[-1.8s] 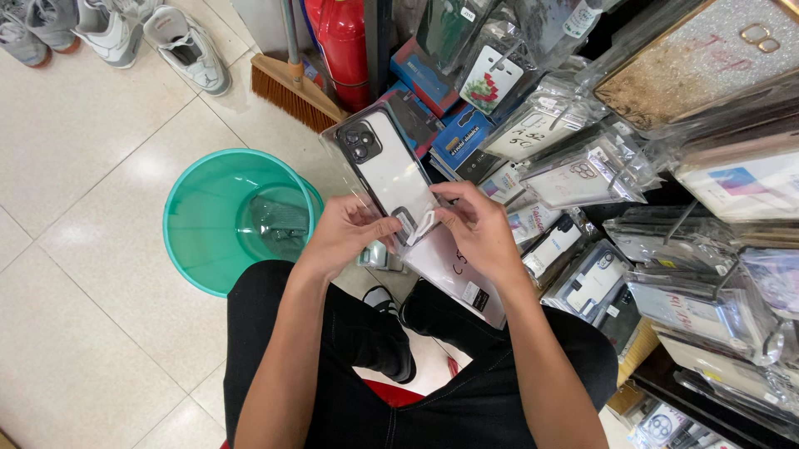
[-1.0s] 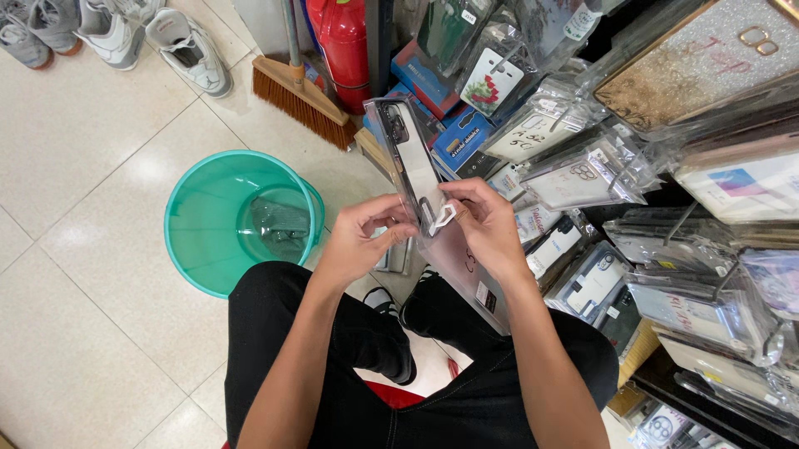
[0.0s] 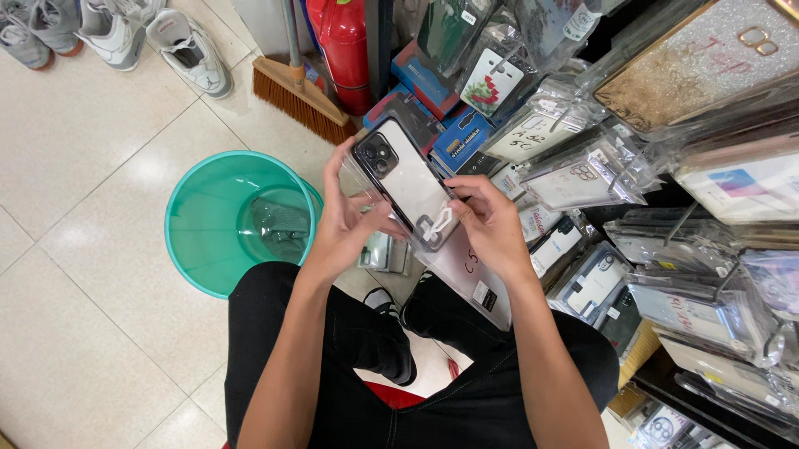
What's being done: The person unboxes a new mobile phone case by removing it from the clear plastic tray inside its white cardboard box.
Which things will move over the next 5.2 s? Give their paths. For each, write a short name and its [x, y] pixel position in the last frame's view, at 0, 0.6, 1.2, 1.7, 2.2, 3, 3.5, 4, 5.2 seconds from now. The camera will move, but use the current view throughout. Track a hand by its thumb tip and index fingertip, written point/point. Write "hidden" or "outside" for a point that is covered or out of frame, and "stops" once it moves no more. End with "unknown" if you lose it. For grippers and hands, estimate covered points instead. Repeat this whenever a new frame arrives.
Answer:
black-edged phone case in clear plastic tray: [404, 182] [433, 218] [425, 216] [432, 224] [455, 259] [448, 268] hidden hidden hidden
white IRIS phone case box marked C53: [466, 268] [462, 263] [451, 255] [446, 249] [456, 263] [451, 272] [454, 286] stops
left hand: [392, 209]/[349, 135] [408, 219]/[394, 177] [403, 212]/[393, 168] [407, 220]/[403, 184] [408, 221]/[430, 211] [435, 250]/[432, 220] [457, 250]/[459, 239] [467, 260]/[461, 231] [451, 241]/[438, 250]
right hand: [450, 200]/[447, 179] [454, 196]/[452, 175] [443, 207]/[432, 182] [447, 211]/[451, 204] [456, 204]/[467, 190] [450, 201]/[456, 189] [440, 216]/[435, 207] [440, 225]/[433, 212] [432, 224]/[423, 202]

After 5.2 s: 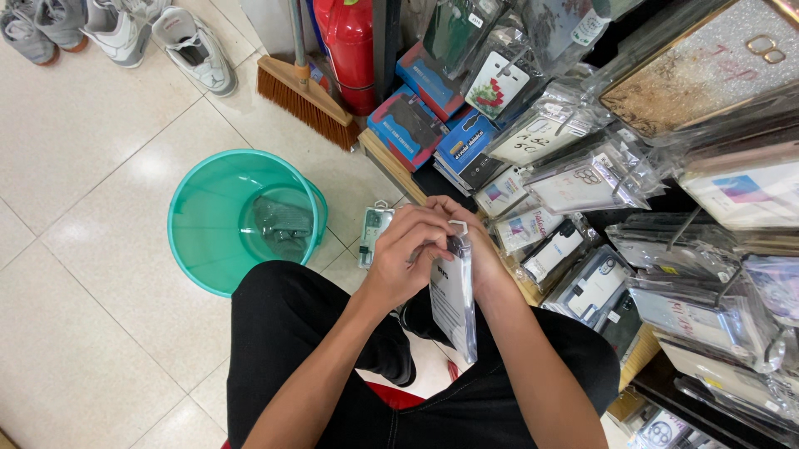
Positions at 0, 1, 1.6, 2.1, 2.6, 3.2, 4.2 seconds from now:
black-edged phone case in clear plastic tray: hidden [434, 297] [431, 265] [426, 264] stops
white IRIS phone case box marked C53: [453, 289] [436, 297] [431, 271] [425, 272] [422, 271] [422, 270] [424, 263]
left hand: [457, 241]/[444, 250] [421, 225]/[417, 229] [431, 219]/[420, 186] [409, 195]/[401, 187] [410, 193]/[405, 196] stops
right hand: [436, 225]/[427, 203] [469, 200]/[433, 200] [468, 190]/[465, 192] [457, 189]/[451, 203] [456, 183]/[451, 205] [456, 182]/[454, 202] [455, 185]/[459, 200]

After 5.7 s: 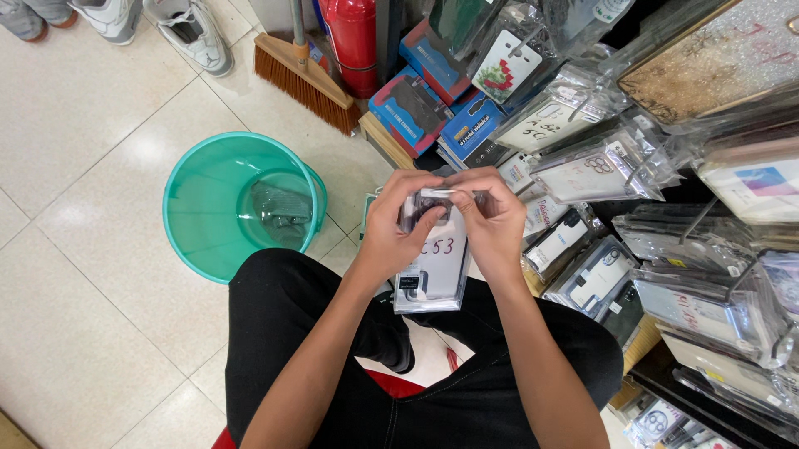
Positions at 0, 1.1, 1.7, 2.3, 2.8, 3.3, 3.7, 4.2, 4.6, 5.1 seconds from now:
black-edged phone case in clear plastic tray: [433, 251] [428, 250] [424, 256] [425, 256] [423, 258] [420, 241] [419, 245] [417, 250] [466, 237] [440, 242]
white IRIS phone case box marked C53: [432, 254] [425, 255] [422, 260] [426, 261] [423, 262] [420, 245] [419, 249] [421, 256] [471, 242] [441, 248]
left hand: [443, 205]/[442, 180] [432, 200]/[425, 183] [437, 200]/[441, 204] [409, 182]/[407, 181] [425, 188]/[423, 190] [399, 175]/[402, 182] [394, 174]/[397, 184] [406, 172]/[407, 180] [461, 163]/[464, 150] [454, 166]/[456, 157]
right hand: [446, 185]/[449, 189] [460, 185]/[463, 175] [467, 187]/[460, 173] [457, 193]/[436, 185] [477, 189]/[454, 177] [427, 213]/[441, 170] [424, 216]/[436, 176] [432, 221]/[438, 170] [496, 193]/[492, 161] [493, 182]/[484, 177]

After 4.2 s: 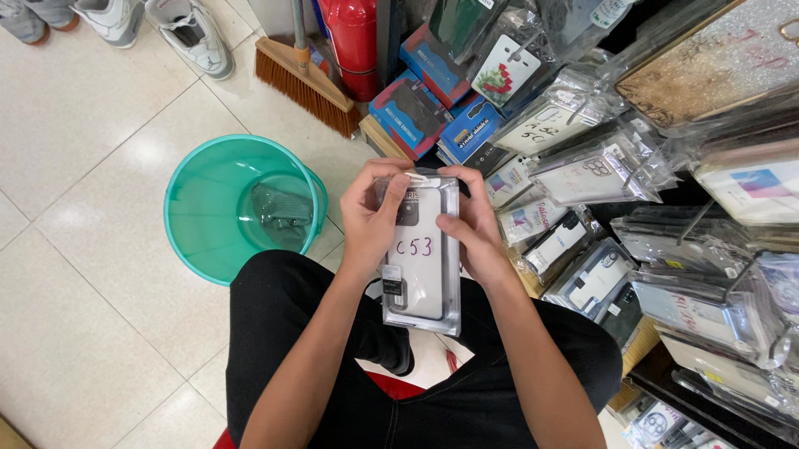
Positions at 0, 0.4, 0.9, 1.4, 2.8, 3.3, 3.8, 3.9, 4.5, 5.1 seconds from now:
black-edged phone case in clear plastic tray: [417, 249] [466, 237] [440, 242] [440, 244] [451, 210] [456, 196] hidden hidden hidden [485, 231]
white IRIS phone case box marked C53: [421, 256] [470, 242] [441, 248] [440, 248] [451, 211] [456, 196] [475, 247] [475, 247] [484, 247] [486, 231]
left hand: [407, 172]/[407, 181] [461, 164]/[464, 151] [454, 167]/[456, 158] [456, 169]/[459, 163] [466, 195]/[455, 138] [470, 192]/[474, 166] [477, 203]/[484, 176] [477, 204]/[477, 183] [491, 227]/[471, 210] [479, 220]/[464, 211]
right hand: [432, 221]/[438, 171] [496, 193]/[491, 162] [492, 183]/[484, 178] [496, 176]/[480, 192] [500, 175]/[500, 176] [487, 173]/[474, 158] [468, 201]/[476, 172] [464, 204]/[469, 174] [466, 188]/[457, 174] [483, 181]/[469, 172]

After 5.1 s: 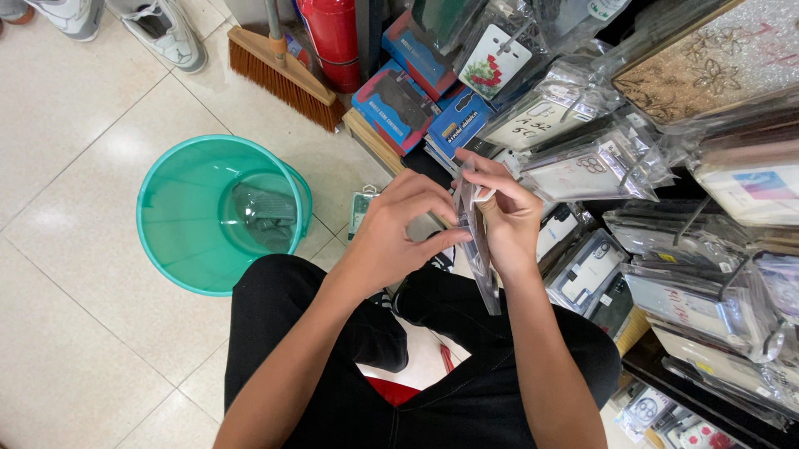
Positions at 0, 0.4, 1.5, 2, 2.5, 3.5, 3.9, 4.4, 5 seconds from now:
black-edged phone case in clear plastic tray: [477, 243] [477, 249] hidden hidden [463, 273] [459, 231] [464, 168] [502, 194] [505, 198]
white IRIS phone case box marked C53: [478, 243] [478, 249] [461, 254] [467, 267] [464, 273] [460, 230] [465, 167] [508, 182] [511, 186]
left hand: [470, 232]/[455, 223] [443, 201]/[447, 211] [426, 207]/[436, 175] [445, 234]/[443, 177] [448, 238]/[440, 201] [418, 203]/[402, 176] [411, 176]/[377, 176] [439, 221]/[429, 208] [430, 221]/[432, 228]
right hand: [473, 189]/[459, 179] [465, 186]/[455, 167] [505, 173]/[459, 151] [483, 175]/[448, 166] [464, 173]/[427, 169] [491, 196]/[437, 181] [561, 160]/[506, 143] [558, 174]/[549, 148] [558, 166]/[540, 144]

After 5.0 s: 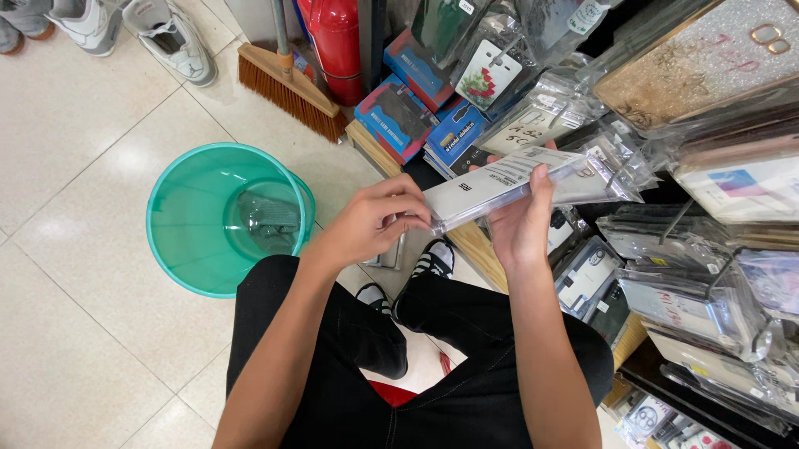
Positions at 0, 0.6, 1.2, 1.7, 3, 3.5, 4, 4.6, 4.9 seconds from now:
black-edged phone case in clear plastic tray: [499, 197] [470, 202] [427, 203] [301, 187] [369, 295] [327, 284] [377, 311] [367, 264] [374, 268]
white IRIS phone case box marked C53: [504, 186] [508, 181] [501, 181] [493, 181] [505, 179] [502, 179] [496, 179] [428, 192] [414, 200]
left hand: [428, 218]/[430, 224] [411, 243]/[393, 226] [351, 217]/[368, 217] [226, 186]/[226, 169] [401, 200]/[434, 187] [406, 210]/[437, 200] [422, 205]/[416, 206] [358, 178]/[358, 177] [350, 175]/[353, 173]
right hand: [547, 166]/[533, 149] [559, 168]/[548, 150] [550, 173]/[537, 154] [551, 169]/[533, 163] [553, 175]/[537, 153] [550, 175]/[539, 151] [521, 185]/[546, 156] [481, 180]/[494, 165] [438, 212]/[449, 161]

